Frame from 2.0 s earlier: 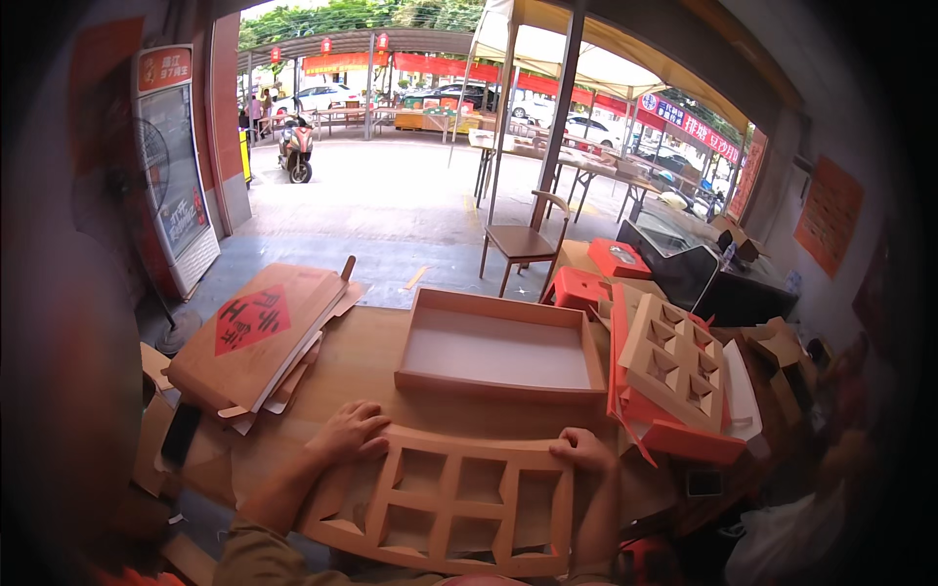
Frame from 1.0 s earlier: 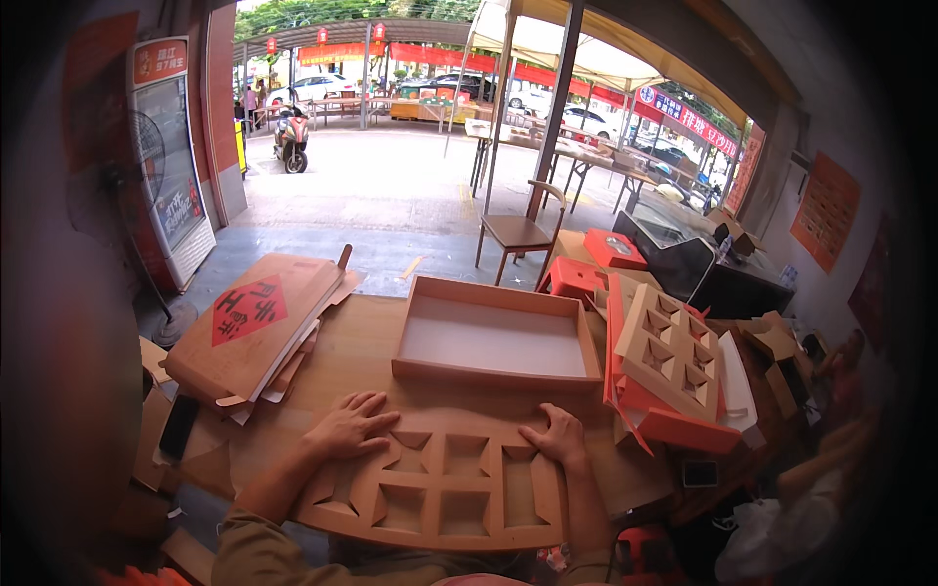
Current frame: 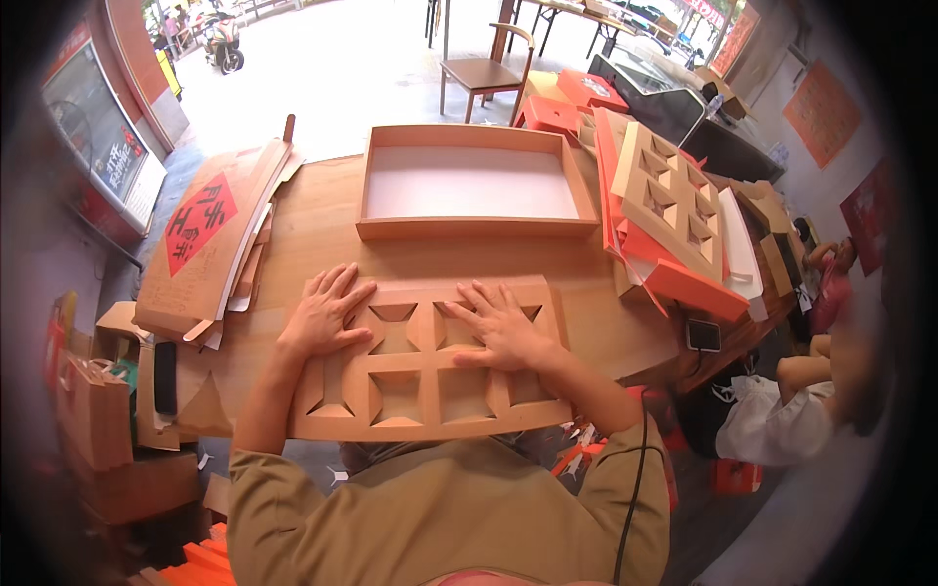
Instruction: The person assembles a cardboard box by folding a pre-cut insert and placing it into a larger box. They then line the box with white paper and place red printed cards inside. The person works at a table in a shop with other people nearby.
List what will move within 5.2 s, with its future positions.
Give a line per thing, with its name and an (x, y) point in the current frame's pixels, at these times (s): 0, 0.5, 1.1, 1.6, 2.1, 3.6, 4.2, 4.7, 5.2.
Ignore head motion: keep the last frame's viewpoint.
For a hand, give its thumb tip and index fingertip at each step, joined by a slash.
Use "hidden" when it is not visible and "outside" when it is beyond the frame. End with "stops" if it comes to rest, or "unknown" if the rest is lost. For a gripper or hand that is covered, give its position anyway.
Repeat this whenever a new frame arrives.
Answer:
brown cardboard insert with cut-out compartments: (428, 359) (429, 368) (414, 326) (423, 343) (420, 324) (424, 327) (426, 327) (414, 330) (417, 327)
left hand: (371, 334)/(371, 283) (374, 348)/(375, 296) (370, 327)/(356, 268) (379, 344)/(366, 282) (369, 314)/(361, 265) (384, 397)/(371, 332) (385, 395)/(373, 334) (385, 392)/(373, 333) (413, 304)/(398, 254)
right hand: (456, 361)/(452, 302) (455, 374)/(452, 311) (458, 352)/(460, 300) (463, 392)/(471, 327) (468, 394)/(463, 366) (493, 412)/(503, 362) (493, 381)/(501, 343) (421, 316)/(429, 260) (421, 316)/(428, 261)

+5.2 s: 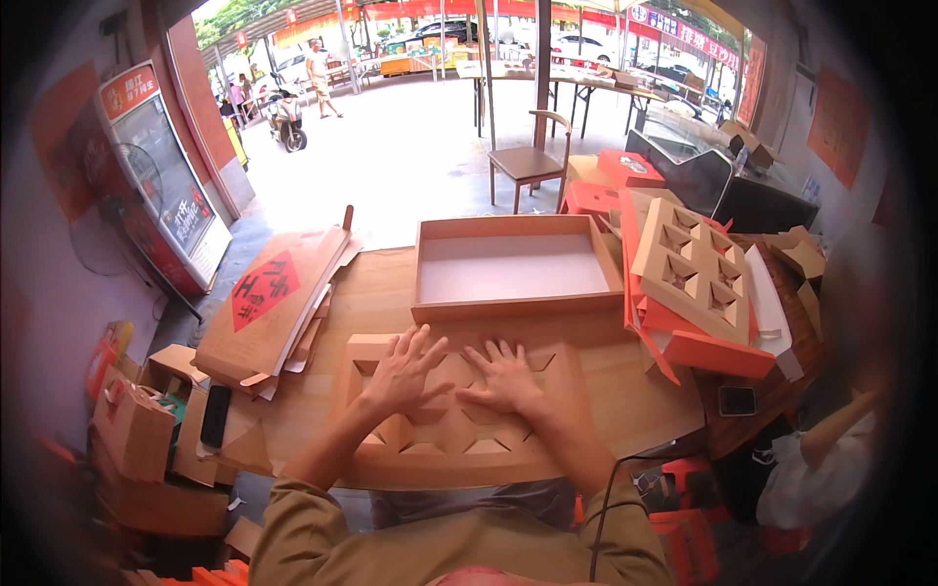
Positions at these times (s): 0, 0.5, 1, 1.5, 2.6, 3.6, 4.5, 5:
left hand: (451, 383)/(440, 338) (455, 379)/(445, 345) (443, 340)/(431, 339) (440, 345)/(434, 342) (445, 354)/(436, 344) stops
right hand: (459, 395)/(468, 347) (475, 383)/(493, 338) (481, 377)/(500, 335) (485, 367)/(494, 337) (478, 376)/(491, 339) (481, 375)/(493, 344) (482, 374)/(492, 349) (478, 378)/(480, 352)

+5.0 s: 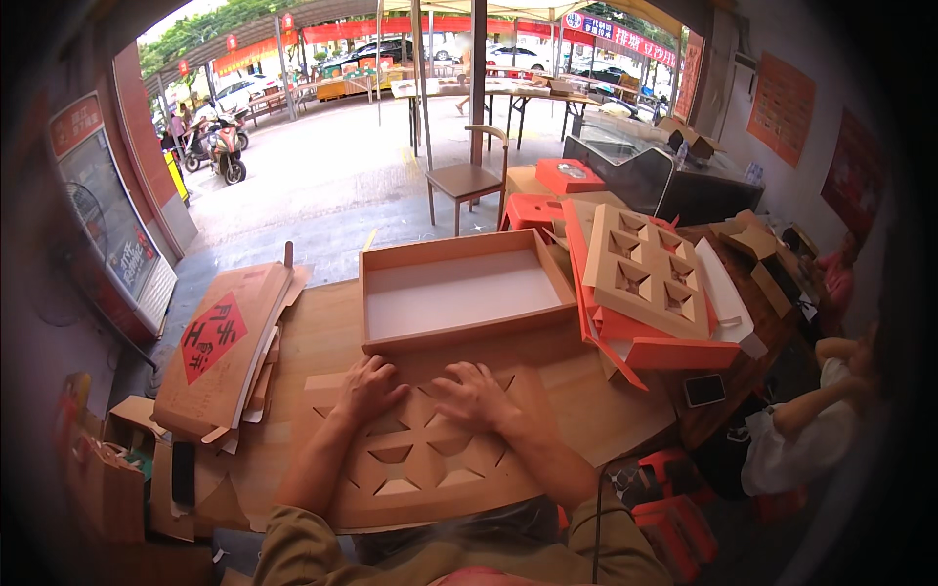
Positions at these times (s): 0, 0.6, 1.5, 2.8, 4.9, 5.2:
brown cardboard insert with cut-out compartments: (421, 438) (421, 437) (419, 439) (404, 437) (372, 430) (210, 291)
left hand: (404, 388)/(393, 374) (408, 394)/(393, 374) (412, 402)/(396, 372) (339, 430)/(314, 398) (233, 465)/(215, 437) (153, 408)/(149, 396)
right hand: (439, 408)/(437, 381) (436, 424)/(430, 387) (433, 435)/(427, 383) (432, 434)/(425, 379) (472, 376)/(476, 341) (478, 369)/(480, 341)

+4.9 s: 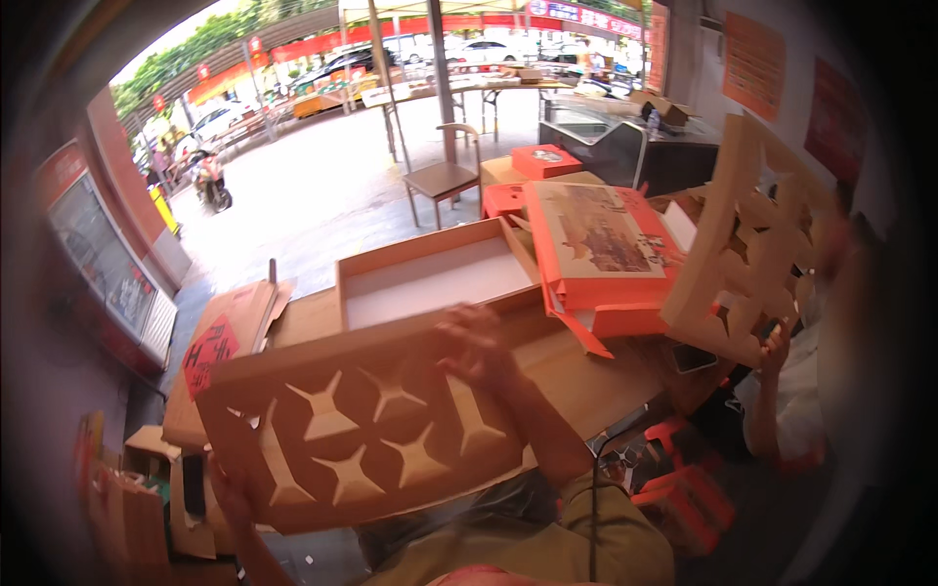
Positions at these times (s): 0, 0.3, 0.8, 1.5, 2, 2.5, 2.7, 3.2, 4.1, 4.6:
brown cardboard insert with cut-out compartments: (359, 425) (204, 313) (211, 367) stops
shallow cardboard box with white bottom: (437, 275) (437, 275) (437, 275) (437, 275) (437, 275) (437, 275) (436, 287) (434, 292) stops
left hand: (236, 469)/(219, 446) (161, 426)/(157, 416) (190, 419)/(175, 415) (193, 429)/(174, 422) (332, 367)/(322, 348) (368, 370)/(359, 342) (370, 368)/(360, 348) (386, 378)/(383, 352) (377, 376)/(373, 372) (383, 380)/(372, 369)
right hand: (442, 364)/(443, 330) (450, 357)/(449, 330) (426, 405)/(415, 384) (426, 408)/(415, 389) (427, 405)/(418, 388) (428, 407)/(418, 391) (428, 406)/(414, 386) (449, 373)/(446, 330) (457, 362)/(461, 353) (452, 354)/(460, 351)

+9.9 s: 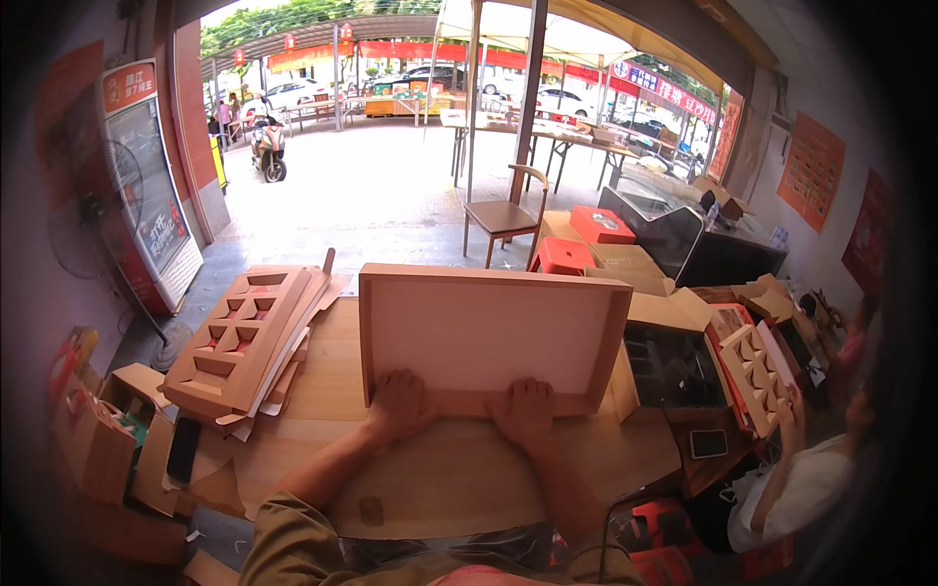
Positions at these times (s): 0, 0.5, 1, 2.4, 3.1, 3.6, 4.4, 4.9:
shallow cardboard box with white bottom: (491, 338) (490, 343) (489, 339) (482, 341) (481, 341) (478, 349) (473, 349) (490, 327)
left hand: (434, 409)/(417, 388) (439, 410)/(414, 384) (442, 411)/(415, 384) (427, 408)/(409, 388) (408, 408)/(409, 394) (411, 409)/(407, 402) (455, 456)/(463, 422) (415, 419)/(420, 410)
right hand: (488, 403)/(515, 390) (490, 402)/(513, 388) (490, 401)/(510, 385) (523, 399)/(544, 398) (506, 410)/(508, 401) (501, 399)/(497, 392) (474, 393)/(518, 365) (512, 376)/(533, 342)

